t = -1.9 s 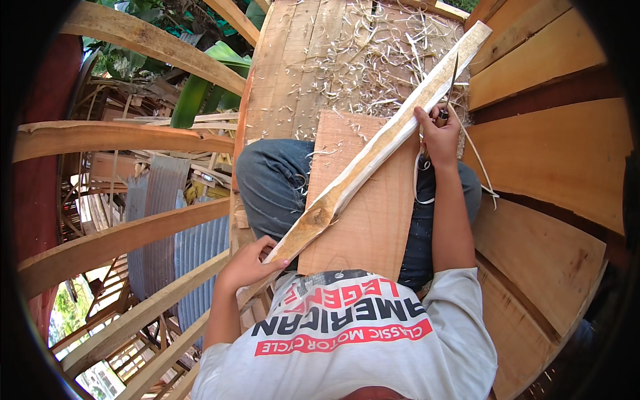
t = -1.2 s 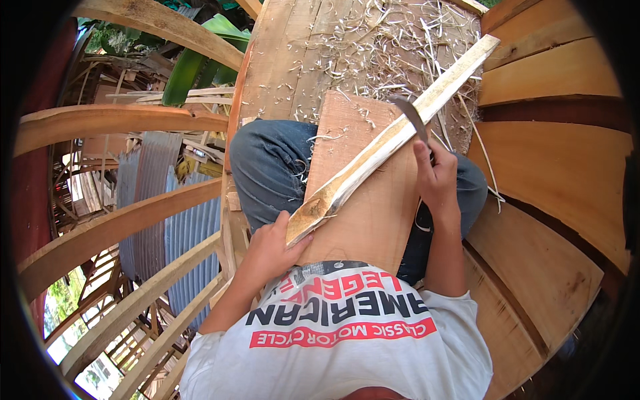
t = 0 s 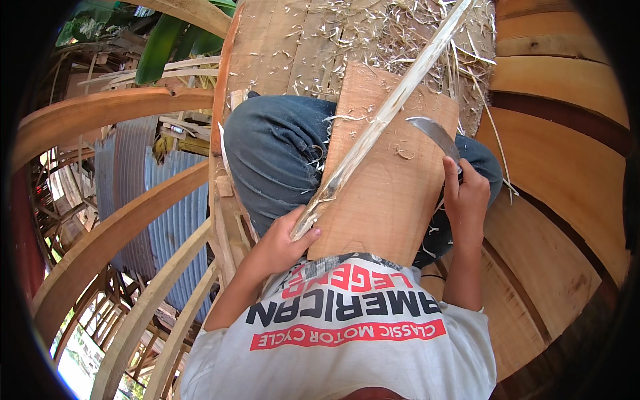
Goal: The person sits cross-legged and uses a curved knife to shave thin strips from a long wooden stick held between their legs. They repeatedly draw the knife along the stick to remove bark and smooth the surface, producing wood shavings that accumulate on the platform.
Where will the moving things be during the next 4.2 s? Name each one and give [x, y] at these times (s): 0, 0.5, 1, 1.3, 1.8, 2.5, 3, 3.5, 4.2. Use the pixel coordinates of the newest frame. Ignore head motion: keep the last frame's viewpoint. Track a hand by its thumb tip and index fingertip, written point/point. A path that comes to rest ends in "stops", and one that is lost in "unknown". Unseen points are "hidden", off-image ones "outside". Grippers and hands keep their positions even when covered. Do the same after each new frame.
long wooden stick: [378, 125] [376, 124] [370, 122] [369, 123] [371, 117] [365, 105] [385, 93] [387, 99] [392, 102]
curved knife: [440, 138] [377, 173] [359, 192] [375, 163] [363, 179] [386, 121] [385, 148] [429, 91] [430, 89]
left hand: [319, 230]/[316, 216] [321, 230]/[318, 209] [325, 223]/[320, 210] [325, 223]/[320, 209] [326, 220]/[321, 205] [322, 221]/[318, 205] [323, 221]/[316, 209] [324, 222]/[309, 212] [332, 220]/[314, 208]
right hand: [442, 160]/[455, 179] [388, 180]/[415, 190] [369, 207]/[399, 212] [381, 180]/[411, 187] [371, 193]/[404, 196] [390, 133]/[424, 141] [394, 158]/[421, 167] [431, 105]/[453, 129] [435, 101]/[455, 117]

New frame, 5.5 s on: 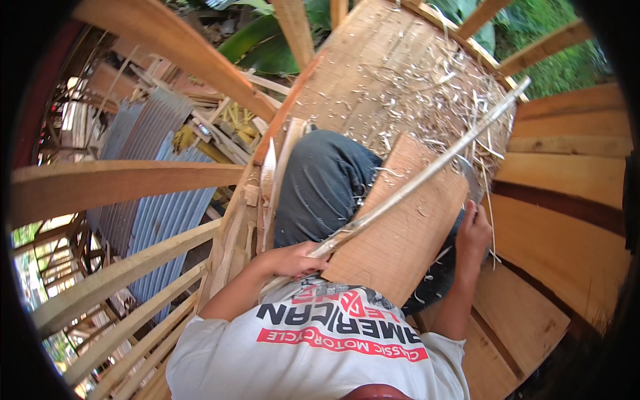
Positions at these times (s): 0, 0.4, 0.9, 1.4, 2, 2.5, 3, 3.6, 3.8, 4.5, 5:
long wooden stick: [410, 186] [388, 211] [421, 189] [422, 188] [407, 183] [399, 179] [405, 155] [428, 163] [452, 187] [459, 197] [479, 212]
curved knife: [470, 180] [419, 204] [394, 212] [482, 186] [395, 209] [380, 211] [403, 176] [420, 217] [440, 221] [495, 209] [525, 224]
left hand: [330, 267]/[319, 267] [340, 261]/[331, 263] [335, 259]/[320, 261] [330, 257]/[315, 260] [332, 251]/[322, 256] [328, 243]/[320, 252] [326, 237]/[317, 247] [329, 253]/[317, 255] [345, 274]/[333, 271] [341, 289]/[330, 286] [342, 281]/[343, 270]
right hand: [472, 203]/[469, 215] [428, 220]/[431, 230] [407, 230]/[418, 240] [481, 205]/[478, 221] [404, 222]/[418, 232] [393, 229]/[406, 240] [413, 190]/[425, 207] [423, 236]/[429, 250] [440, 238]/[451, 251] [494, 227]/[491, 240] [517, 235]/[502, 244]

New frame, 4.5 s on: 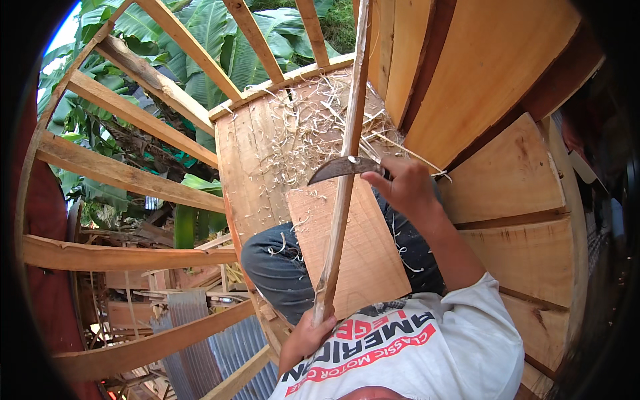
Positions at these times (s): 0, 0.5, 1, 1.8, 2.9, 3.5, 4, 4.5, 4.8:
long wooden stick: [345, 185] [375, 171] [371, 140] [362, 138] [346, 161] [342, 168] [338, 172] [326, 170] [315, 166]
curved knife: [351, 166] [386, 138] [351, 211] [355, 198] [352, 207] [354, 194] [354, 174] [387, 143] [366, 174]
left hand: [336, 318]/[330, 322] [336, 313]/[333, 305] [340, 310]/[336, 294] [328, 291]/[320, 276] [334, 297]/[321, 292] [333, 302]/[316, 297] [332, 305]/[316, 299] [328, 296]/[311, 292] [306, 292]/[286, 288]
right hand: [359, 178]/[389, 178] [381, 155]/[400, 168] [361, 204]/[388, 199] [361, 205]/[393, 199] [361, 210]/[396, 208] [362, 202]/[400, 197] [360, 181]/[398, 175] [390, 155]/[415, 172] [366, 187]/[387, 200]

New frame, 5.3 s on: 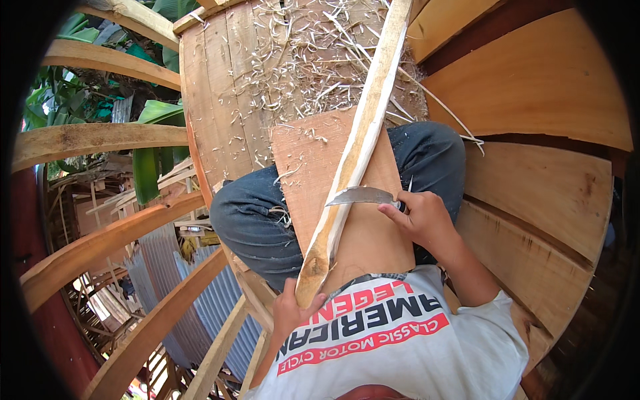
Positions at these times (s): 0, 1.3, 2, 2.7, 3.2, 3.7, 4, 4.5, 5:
long wooden stick: [360, 145] [347, 164] [343, 172] [341, 180] [333, 186] [346, 190] [346, 198] [342, 197] [336, 195]
curved knife: [368, 195] [345, 225] [348, 227] [342, 244] [347, 220] [374, 207] [352, 237] [358, 215] [408, 145]
left hand: [325, 295]/[303, 286] [321, 294]/[313, 280] [322, 292]/[314, 279] [317, 296]/[314, 275] [313, 293]/[314, 272] [325, 297]/[313, 285] [330, 297]/[308, 289] [331, 291]/[308, 285] [317, 297]/[310, 292]
right hand: [379, 208]/[400, 211] [357, 233]/[388, 229] [358, 234]/[391, 224] [356, 248]/[389, 240] [357, 228]/[390, 215] [384, 214]/[415, 212] [360, 246]/[393, 235] [367, 215]/[403, 204] [404, 169]/[429, 180]

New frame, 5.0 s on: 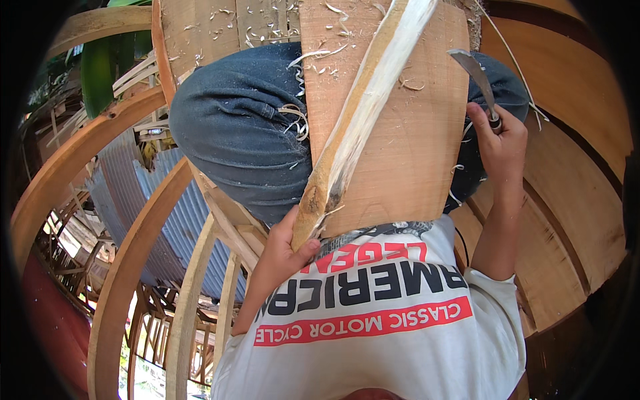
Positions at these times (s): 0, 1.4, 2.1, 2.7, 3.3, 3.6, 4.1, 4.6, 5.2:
long wooden stick: [366, 102] [326, 50] [343, 63] [337, 57] [336, 49] [330, 56] [329, 52] [336, 47] [337, 54]
curved knife: [479, 78] [335, 68] [346, 52] [337, 75] [327, 63] [355, 25] [352, 14] outside [333, 22]
left hand: [324, 241]/[308, 227] [277, 235]/[273, 238] [278, 225]/[275, 228] [284, 218]/[284, 222] [286, 213]/[280, 223] stops
right hand: [469, 103]/[485, 127] [382, 91]/[399, 87] [383, 90]/[403, 94] [376, 106]/[396, 108] [364, 91]/[384, 91] [382, 70]/[402, 78] [376, 61]/[394, 68] [384, 49]/[403, 58] [375, 61]/[391, 67]

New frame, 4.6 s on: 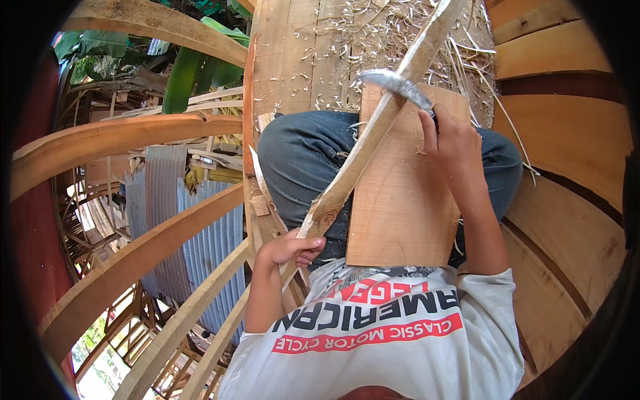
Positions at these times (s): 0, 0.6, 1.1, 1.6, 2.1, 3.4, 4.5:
long wooden stick: [380, 122] [380, 127] [381, 130] [379, 132] [381, 126] [379, 115] [377, 105]
curved knife: [402, 86] [379, 103] [381, 115] [370, 120] [384, 102] [432, 40] [411, 78]
right hand: [409, 124]/[423, 132] [402, 132]/[414, 138] [408, 129]/[416, 130] [406, 119]/[419, 121] [412, 111]/[422, 112] [436, 77]/[444, 79] [431, 91]/[445, 102]

